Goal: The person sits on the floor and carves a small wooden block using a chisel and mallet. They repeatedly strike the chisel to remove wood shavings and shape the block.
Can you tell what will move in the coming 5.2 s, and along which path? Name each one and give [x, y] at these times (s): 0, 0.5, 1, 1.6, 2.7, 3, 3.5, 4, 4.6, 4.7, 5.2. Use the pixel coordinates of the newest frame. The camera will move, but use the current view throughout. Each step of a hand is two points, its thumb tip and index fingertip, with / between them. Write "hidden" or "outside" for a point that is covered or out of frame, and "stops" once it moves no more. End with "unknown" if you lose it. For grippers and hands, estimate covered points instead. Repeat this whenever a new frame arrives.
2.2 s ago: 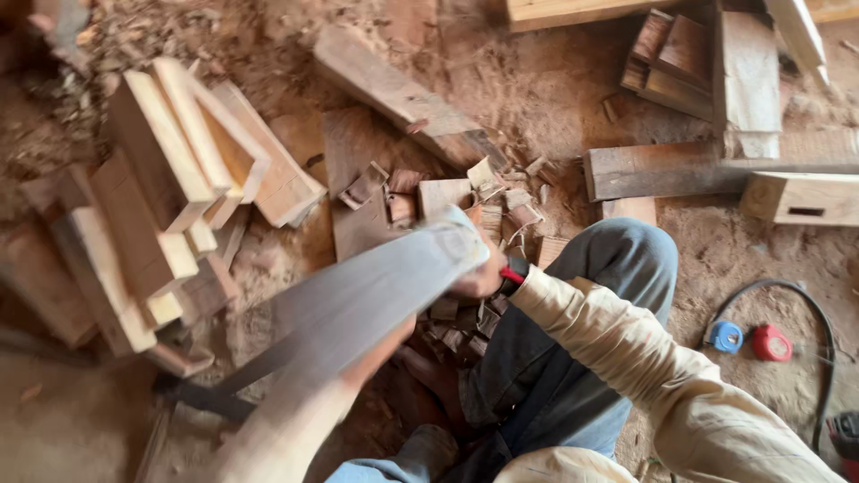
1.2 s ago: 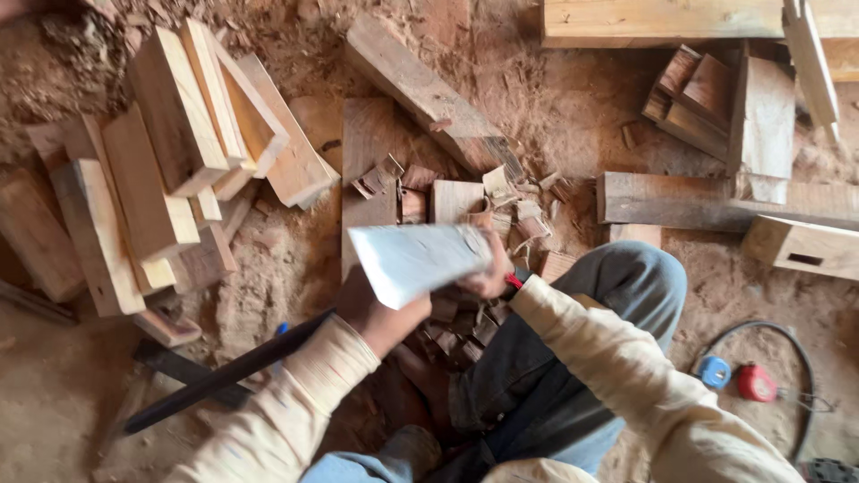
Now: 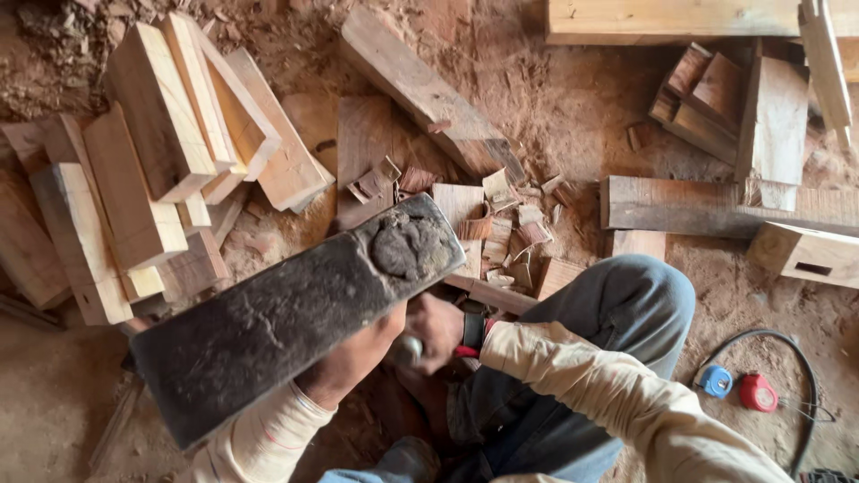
steel adze with a long wooden handle: [309, 309] [268, 285] [308, 314] [392, 255] [386, 254] [334, 302] [257, 301] [217, 303] [235, 303] [235, 309] [72, 403]
wooden-handled chisel: [407, 350] [493, 221] [462, 226] hidden hidden [523, 234] [498, 212] [509, 208] [476, 210] [480, 214] [466, 239]
left hand: [394, 285]/[393, 272] [382, 260]/[402, 235] [402, 301]/[400, 277] [412, 283]/[430, 245] [415, 301]/[411, 264] [420, 303]/[403, 271] [386, 272]/[376, 245] [374, 255]/[353, 247] [391, 261]/[373, 271] [388, 271]/[360, 274] [356, 321]/[315, 311]
right hand: [412, 364]/[408, 343] [461, 237]/[470, 234] [436, 245]/[444, 233] [455, 298]/[454, 248] [441, 286]/[435, 237] [475, 227]/[484, 227] [473, 226]/[486, 200] [474, 210]/[485, 204] [438, 221]/[455, 218] [445, 228]/[461, 225] [438, 259]/[448, 246]

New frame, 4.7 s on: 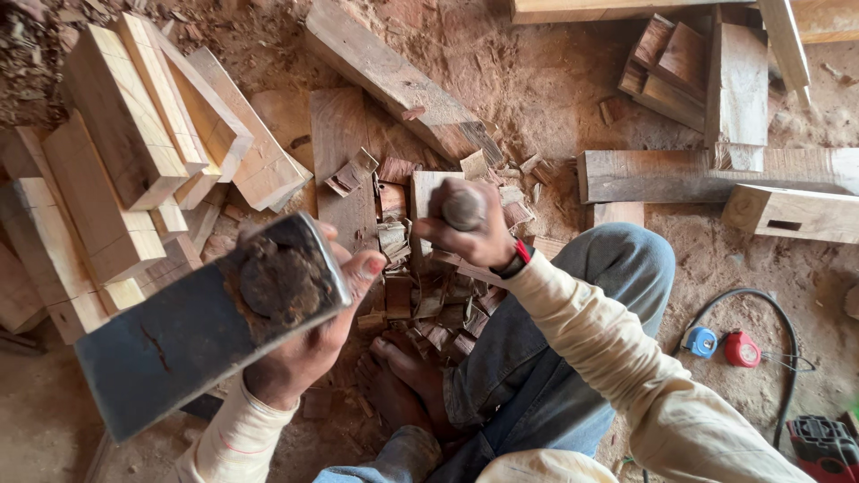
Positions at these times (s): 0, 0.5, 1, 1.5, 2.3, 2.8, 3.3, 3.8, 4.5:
steel adze with a long wooden handle: [219, 322] [54, 429] [252, 344] [289, 319] [308, 359] [201, 363] [272, 341] [316, 347] [373, 252]
wooden-handled chisel: [462, 211] [451, 237] [439, 248] [482, 203] [488, 207] [466, 244] hidden hidden hidden
left hand: [371, 274]/[344, 278] [342, 325]/[301, 318] [394, 289]/[389, 261] [420, 299]/[400, 254] [443, 309]/[420, 270] [252, 282]/[326, 251] [413, 288]/[410, 263] [435, 279]/[447, 247] [426, 270]/[427, 242]
right hand: [428, 228]/[444, 223] [424, 259]/[434, 246] [430, 280]/[435, 220] [450, 203]/[461, 203] [450, 212]/[468, 213] [440, 262]/[445, 251] [454, 276]/[436, 224] [439, 278]/[440, 209] [442, 281]/[432, 218]

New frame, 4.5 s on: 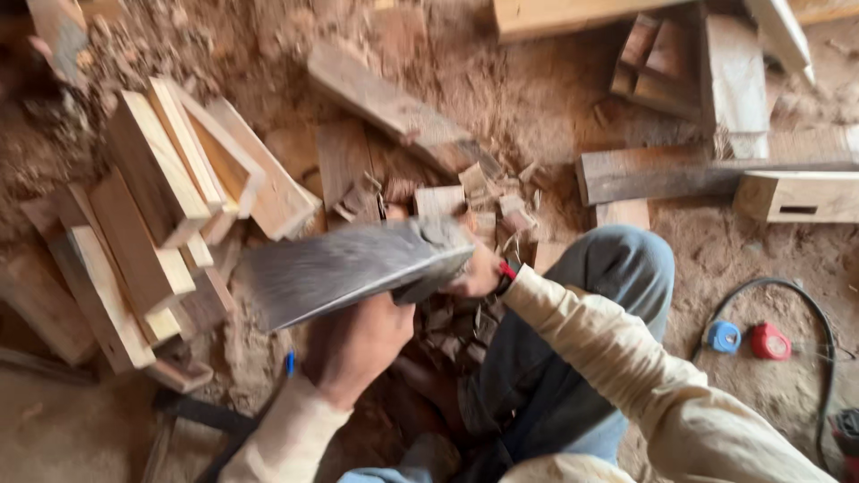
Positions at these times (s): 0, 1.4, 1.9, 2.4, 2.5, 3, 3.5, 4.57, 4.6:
steel adze with a long wooden handle: [360, 272] [279, 342] [339, 314] [324, 315] [299, 346] [227, 357] [223, 430] [264, 408] [268, 408]
wooden-handled chisel: hidden [455, 257] [477, 231] [498, 205] [511, 202] [515, 226] [523, 207] [512, 217] [508, 216]
small reddish-brown wooden block: [485, 288] [485, 288] [485, 288] [485, 288] [485, 288] [485, 288] [497, 267] [507, 266] [504, 272]
left hand: [411, 286]/[410, 259] [401, 341]/[394, 310] [397, 306]/[381, 274] [404, 310]/[400, 283] [406, 321]/[393, 293] [362, 303]/[330, 297] [367, 351]/[332, 334] [402, 370]/[371, 342] [403, 372]/[373, 342]
right hand: [443, 293]/[429, 234] [438, 304]/[428, 237] [444, 302]/[431, 259] [467, 200]/[481, 198] [482, 183]/[494, 189] [460, 262]/[458, 225] [477, 222]/[452, 219] [473, 244]/[472, 243] [468, 252]/[468, 250]

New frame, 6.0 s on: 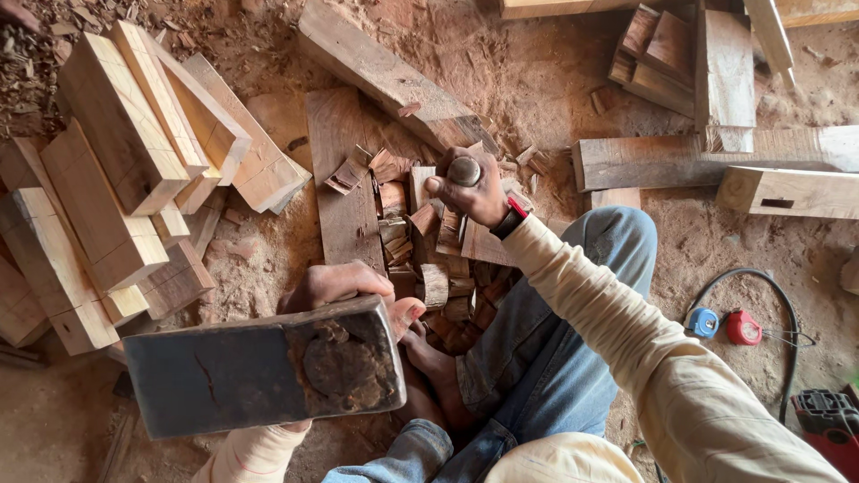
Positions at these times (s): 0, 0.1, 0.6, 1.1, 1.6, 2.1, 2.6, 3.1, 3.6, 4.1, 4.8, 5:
steel adze with a long wooden handle: [268, 366] [273, 365] [242, 322] [362, 248] [381, 212] [306, 302] [295, 344] [289, 348] [306, 358] [331, 306] [453, 236] [438, 228]
wooden-handled chisel: [463, 172] [463, 171] [461, 217] [462, 220] [465, 219] [509, 165] [506, 180] [516, 176] stops
small reddish-brown wooden block: [486, 241] [486, 241] [486, 241] [486, 241] [486, 241] [486, 241] [486, 241] [486, 241] [512, 257] [496, 234] [516, 217] [516, 218]
left hand: [418, 319]/[388, 292] [421, 317]/[390, 294] [401, 290]/[391, 279] [361, 299]/[358, 272] [406, 256]/[394, 230] [323, 337]/[323, 316] [302, 355]/[305, 345] [295, 358]/[281, 346] [294, 386]/[271, 390] [310, 348]/[301, 363] [443, 290]/[443, 303] [430, 291]/[437, 302]
right hand: [430, 183]/[440, 179] [429, 185]/[440, 181] [452, 239]/[453, 194] [450, 243]/[451, 226] [455, 242]/[446, 214] [481, 180]/[475, 158] [474, 238]/[462, 204] [604, 145]/[600, 100] [502, 241]/[501, 202] [485, 247]/[488, 218] [485, 243]/[499, 217] [483, 242]/[490, 204]

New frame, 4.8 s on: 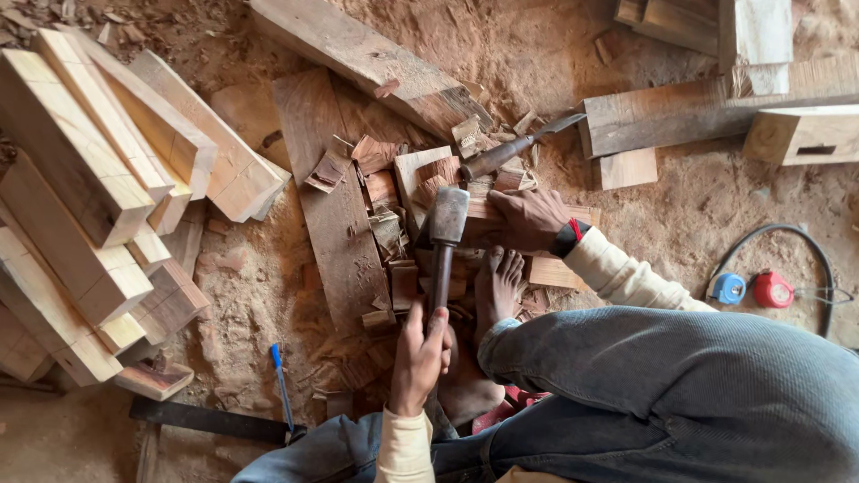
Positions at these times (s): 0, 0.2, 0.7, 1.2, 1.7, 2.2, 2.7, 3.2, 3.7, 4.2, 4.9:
steel adze with a long wooden handle: [446, 244] [426, 237] [419, 198] [432, 180] [443, 175] [447, 153] [435, 131] [413, 126] [386, 113] [392, 104] [433, 137]
left hand: [440, 312]/[442, 323] [425, 314]/[434, 323] [420, 303]/[430, 308] [428, 294]/[438, 296] [432, 282]/[444, 287] [426, 287]/[435, 293] [417, 298]/[431, 299] [402, 299]/[419, 287] [389, 295]/[404, 279] [386, 277]/[403, 283] [409, 276]/[418, 284]
right hand: [485, 240]/[499, 206] [484, 234]/[488, 190] [490, 238]/[489, 190] [491, 239]/[492, 194] [476, 237]/[494, 202] [479, 239]/[496, 198] [476, 243]/[496, 209] [479, 241]/[498, 208] [481, 244]/[501, 212] [481, 244]/[500, 210] [478, 243]/[497, 206]

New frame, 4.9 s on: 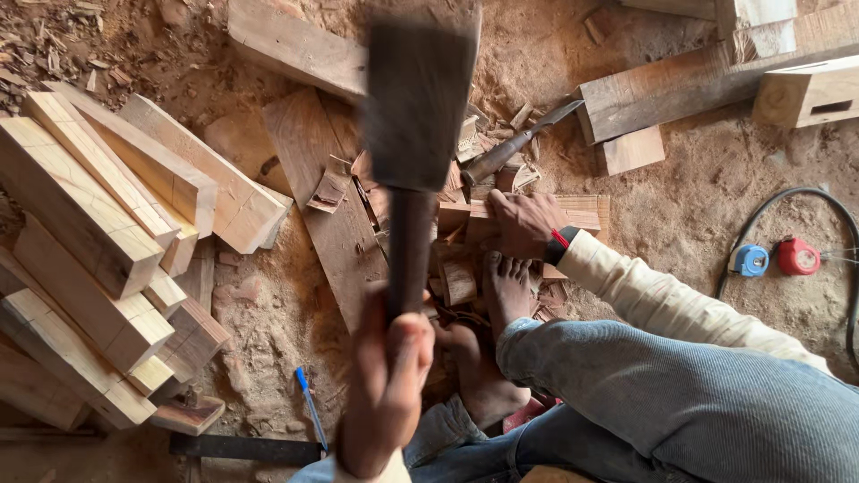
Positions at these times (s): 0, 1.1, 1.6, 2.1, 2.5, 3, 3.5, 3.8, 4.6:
steel adze with a long wooden handle: [413, 168] [434, 250] [406, 219] [390, 189] [395, 199] [418, 209] [423, 206] [431, 196] [460, 222]
small reddish-brown wooden block: [518, 219] [525, 220] [522, 221] [521, 219] [519, 219] [521, 217] [522, 216] [524, 220] [550, 207]
left hand: [408, 317]/[420, 320] [433, 321]/[446, 320] [424, 338]/[442, 331] [405, 318]/[422, 309] [411, 312]/[430, 308] [424, 303]/[437, 309] [433, 306]/[446, 307] [430, 312]/[444, 309] [437, 314]/[436, 335]

